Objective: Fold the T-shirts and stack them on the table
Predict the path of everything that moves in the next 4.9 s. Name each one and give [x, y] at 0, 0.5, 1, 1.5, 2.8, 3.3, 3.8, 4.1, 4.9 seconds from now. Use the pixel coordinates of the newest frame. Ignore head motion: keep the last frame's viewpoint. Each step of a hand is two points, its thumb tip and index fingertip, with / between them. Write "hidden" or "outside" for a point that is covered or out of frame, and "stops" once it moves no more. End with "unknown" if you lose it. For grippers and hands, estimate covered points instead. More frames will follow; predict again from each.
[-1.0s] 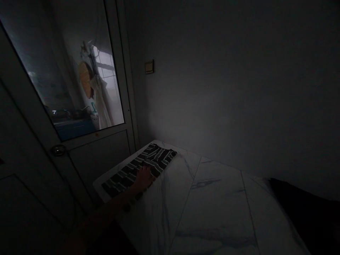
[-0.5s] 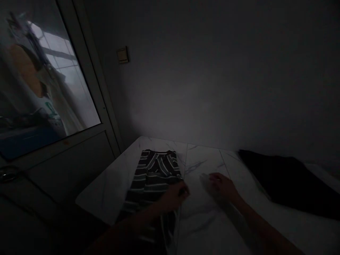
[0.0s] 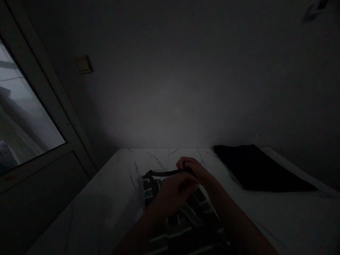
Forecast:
dark striped T-shirt: [183, 220] [189, 241] [185, 215] [190, 216] [193, 160] [164, 167] [173, 159] [175, 162] [210, 218]
left hand: [196, 190]/[199, 187] [176, 202]/[176, 195] [170, 161]/[169, 161] [181, 172]/[174, 172] [150, 63]/[137, 66] [143, 93]/[136, 92] [139, 108]/[135, 109] [146, 113]/[138, 115] unknown

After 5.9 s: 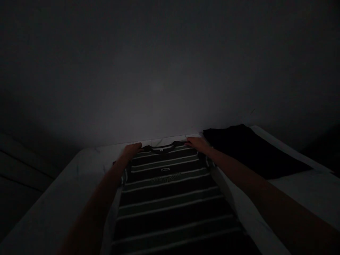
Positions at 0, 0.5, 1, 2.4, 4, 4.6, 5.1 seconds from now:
dark striped T-shirt: [171, 198] [171, 204] [172, 212] [175, 220] [164, 198] [165, 190] [170, 198]
left hand: [142, 149]/[140, 148] [151, 181]/[152, 168] outside outside [121, 157]/[119, 153] [218, 172]/[208, 159] [222, 174]/[217, 163]
right hand: [186, 143]/[188, 143] [177, 181]/[174, 165] outside outside [144, 154]/[145, 148] [206, 144]/[208, 143] [200, 145]/[197, 141]

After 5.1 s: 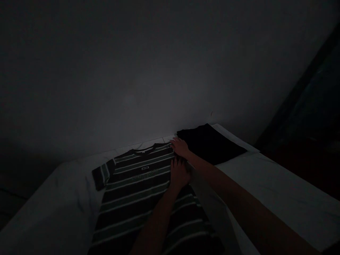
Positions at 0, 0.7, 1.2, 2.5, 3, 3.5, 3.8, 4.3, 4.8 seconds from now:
dark striped T-shirt: [148, 195] [146, 205] [144, 212] [151, 205] [164, 202] [166, 204] [164, 203] [162, 198] [162, 198]
left hand: [189, 167]/[186, 158] outside/[186, 231] outside/[178, 223] outside/[130, 250] [141, 227]/[141, 228] [136, 159]/[138, 154] [143, 167]/[143, 159] [157, 221]/[158, 198] [174, 242]/[178, 234]
right hand: [173, 146]/[172, 143] [194, 248]/[175, 219] [201, 246]/[198, 244] unknown

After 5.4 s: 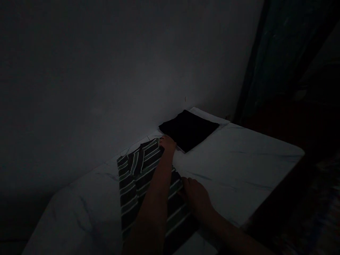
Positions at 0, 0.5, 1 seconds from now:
dark striped T-shirt: [151, 190] [151, 195] [147, 204]
left hand: [171, 142]/[167, 138] [148, 137]/[145, 138] unknown
right hand: [183, 192]/[181, 184] [181, 204]/[174, 200] [177, 236]/[164, 223]

